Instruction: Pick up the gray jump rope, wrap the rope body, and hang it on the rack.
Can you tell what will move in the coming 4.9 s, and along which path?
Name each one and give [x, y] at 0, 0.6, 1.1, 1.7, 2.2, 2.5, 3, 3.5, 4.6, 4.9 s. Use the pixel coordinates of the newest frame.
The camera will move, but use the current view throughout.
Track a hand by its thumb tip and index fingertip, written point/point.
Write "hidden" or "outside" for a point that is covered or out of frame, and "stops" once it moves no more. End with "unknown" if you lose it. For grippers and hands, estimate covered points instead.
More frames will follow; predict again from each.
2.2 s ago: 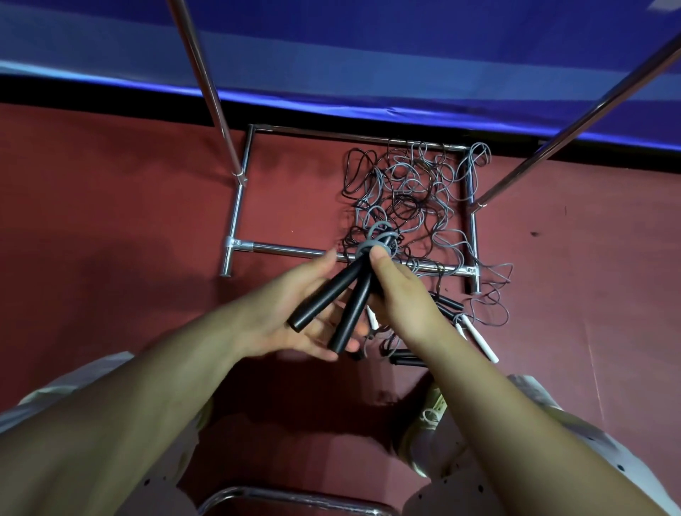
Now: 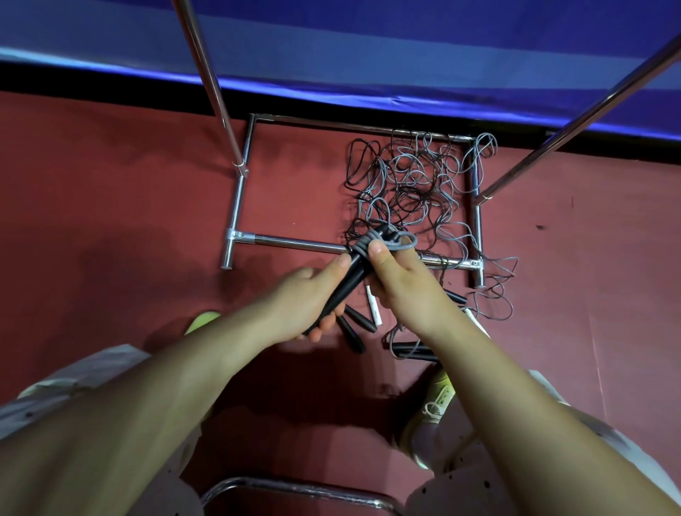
gray jump rope with black handles: [349, 277] [342, 259] [348, 271] [347, 260] [340, 243] [346, 260] [354, 266] [345, 265] [353, 268] [353, 262]
left hand: [349, 253]/[342, 307] [335, 257]/[319, 281] [342, 238]/[370, 296] [334, 256]/[337, 293] [336, 253]/[329, 268] [346, 286]/[328, 270] [362, 253]/[375, 298] [331, 256]/[340, 282] [341, 238]/[353, 318] [344, 254]/[334, 300]
right hand: [368, 237]/[368, 254] [370, 239]/[346, 289] [374, 247]/[368, 283] [366, 242]/[357, 301] [359, 246]/[351, 283] [356, 251]/[356, 290] [362, 243]/[358, 285] [360, 249]/[372, 289] [361, 241]/[367, 286] [362, 250]/[356, 277]

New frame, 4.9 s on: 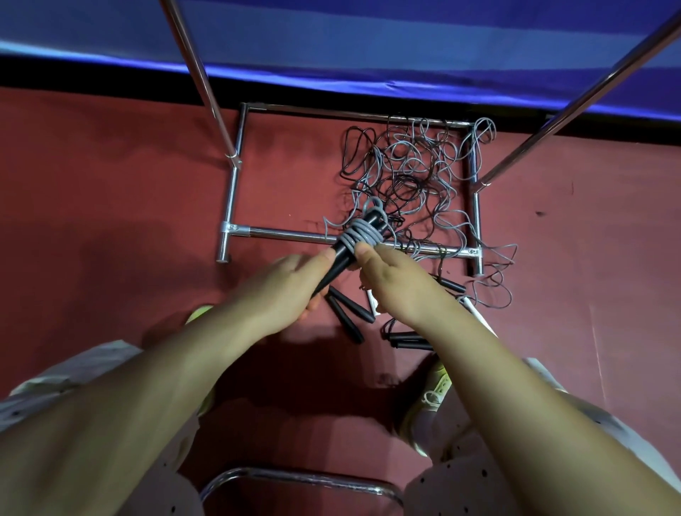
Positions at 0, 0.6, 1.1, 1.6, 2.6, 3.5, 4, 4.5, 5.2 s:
gray jump rope with black handles: [346, 252] [338, 246] [347, 254] [337, 253] [349, 250] [349, 245] [361, 243] [343, 247] [344, 240]
left hand: [335, 244]/[327, 291] [338, 266]/[315, 262] [332, 230]/[367, 282] [325, 240]/[338, 283] [324, 236]/[359, 300] [343, 255]/[327, 274] [331, 235]/[370, 306] [329, 236]/[338, 287] [336, 250]/[311, 267]
right hand: [355, 240]/[350, 268] [342, 244]/[344, 284] [356, 233]/[362, 272] [360, 232]/[363, 293] [365, 227]/[360, 281] [363, 228]/[346, 281] [366, 242]/[357, 267] [353, 235]/[355, 270] [366, 222]/[340, 277]

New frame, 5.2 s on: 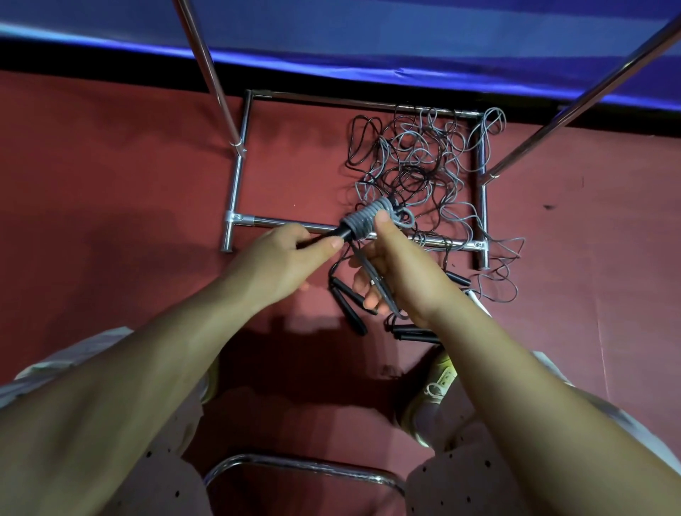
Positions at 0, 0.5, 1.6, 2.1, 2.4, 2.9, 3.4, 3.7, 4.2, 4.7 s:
gray jump rope with black handles: [351, 229] [351, 235] [356, 242] [358, 232] [364, 223] [349, 220] [358, 227] [358, 232] [357, 229] [354, 223]
left hand: [344, 238]/[318, 256] [351, 232]/[335, 260] [357, 268]/[332, 250] [344, 223]/[354, 288] [340, 224]/[363, 290] [334, 217]/[326, 276] [342, 231]/[320, 247] [360, 248]/[337, 252] [337, 220]/[354, 259] [344, 222]/[337, 223]
right hand: [374, 211]/[347, 267] [357, 235]/[367, 262] [349, 227]/[332, 269] [366, 245]/[362, 261] [370, 236]/[359, 256] [358, 228]/[357, 280] [373, 209]/[359, 277] [353, 220]/[358, 274] [366, 219]/[377, 273] [363, 218]/[362, 285]

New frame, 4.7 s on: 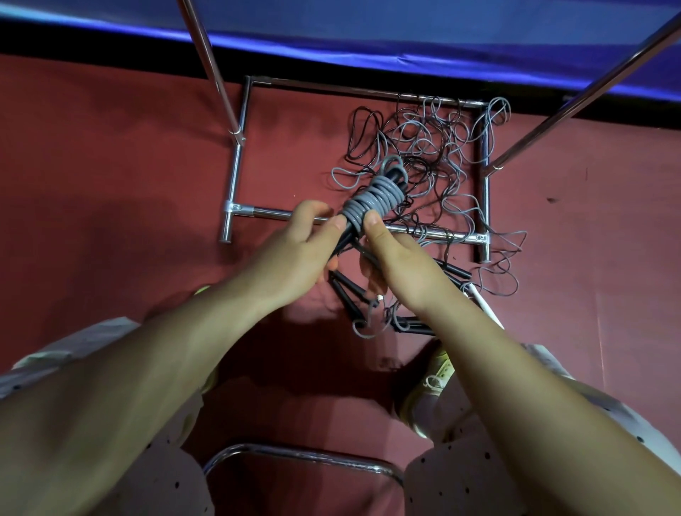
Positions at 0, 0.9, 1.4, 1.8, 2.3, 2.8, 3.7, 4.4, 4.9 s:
gray jump rope with black handles: [356, 214] [362, 220] [375, 209] [361, 213] [369, 225] [367, 220] [351, 219] [363, 231] [376, 210]
left hand: [346, 212]/[339, 213] [360, 263]/[336, 222] [338, 215]/[360, 282] [335, 213]/[346, 268] [346, 233]/[333, 253] [335, 213]/[374, 293] [325, 224]/[334, 272] [350, 266]/[333, 252] [344, 220]/[382, 283]
right hand: [366, 208]/[364, 277] [363, 214]/[367, 236] [389, 201]/[378, 215] [377, 210]/[368, 237] [370, 209]/[356, 275] [368, 230]/[363, 263] [356, 225]/[367, 288] [345, 228]/[360, 278] [376, 222]/[360, 251]

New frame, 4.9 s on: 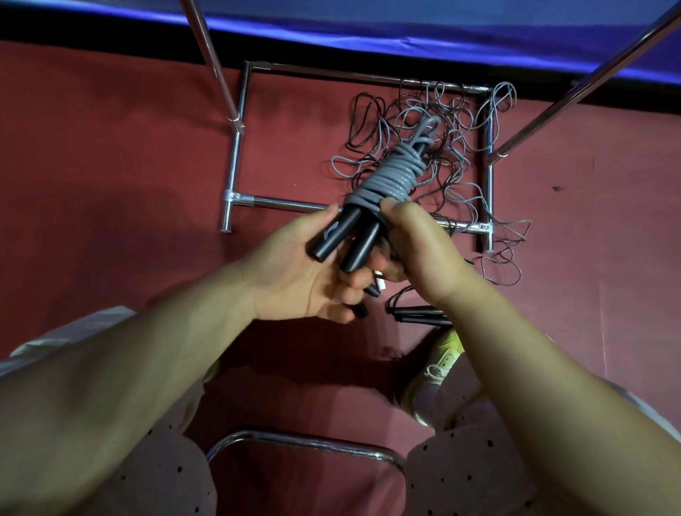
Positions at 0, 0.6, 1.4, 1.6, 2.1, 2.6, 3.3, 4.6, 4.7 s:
gray jump rope with black handles: [378, 195] [360, 200] [372, 206] [369, 205] [361, 206] [366, 211] [369, 203] [355, 198] [358, 200]
left hand: [345, 205]/[384, 269] [334, 203]/[341, 256] [341, 200]/[368, 268] [335, 202]/[348, 267] [332, 196]/[327, 258] [338, 217]/[322, 228] [344, 191]/[363, 263] [329, 185]/[341, 247] [334, 195]/[338, 248]
right hand: [377, 207]/[361, 237] [362, 209]/[366, 262] [375, 213]/[373, 243] [362, 209]/[363, 247] [362, 211]/[354, 261] [364, 200]/[359, 258] [366, 208]/[358, 253] [367, 212]/[363, 251] [361, 211]/[358, 254]

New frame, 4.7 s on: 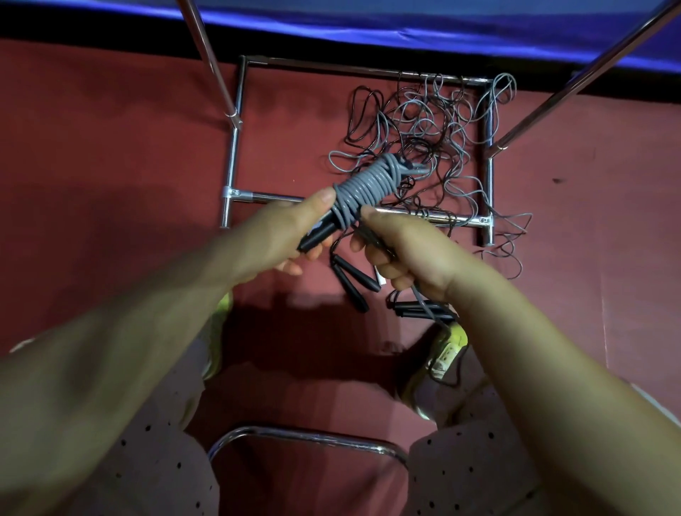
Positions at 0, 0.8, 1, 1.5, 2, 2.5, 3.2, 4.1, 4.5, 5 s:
gray jump rope with black handles: [356, 194] [377, 209] [366, 204] [370, 204] [371, 211] [357, 220] [349, 219] [354, 219] [343, 249] [309, 222]
left hand: [332, 189]/[337, 242] [345, 192]/[353, 287] [335, 180]/[343, 275] [353, 194]/[335, 255] [356, 233]/[330, 233] [331, 200]/[368, 304] [323, 202]/[332, 258] [342, 254]/[332, 226] [336, 260]/[345, 219] [315, 221]/[319, 213]
right hand: [360, 204]/[357, 248] [364, 221]/[350, 257] [359, 207]/[366, 250] [360, 226]/[404, 271] [367, 197]/[368, 259] [369, 221]/[389, 244] [357, 219]/[367, 269] [367, 211]/[361, 239] [348, 250]/[348, 264] [349, 228]/[357, 232]

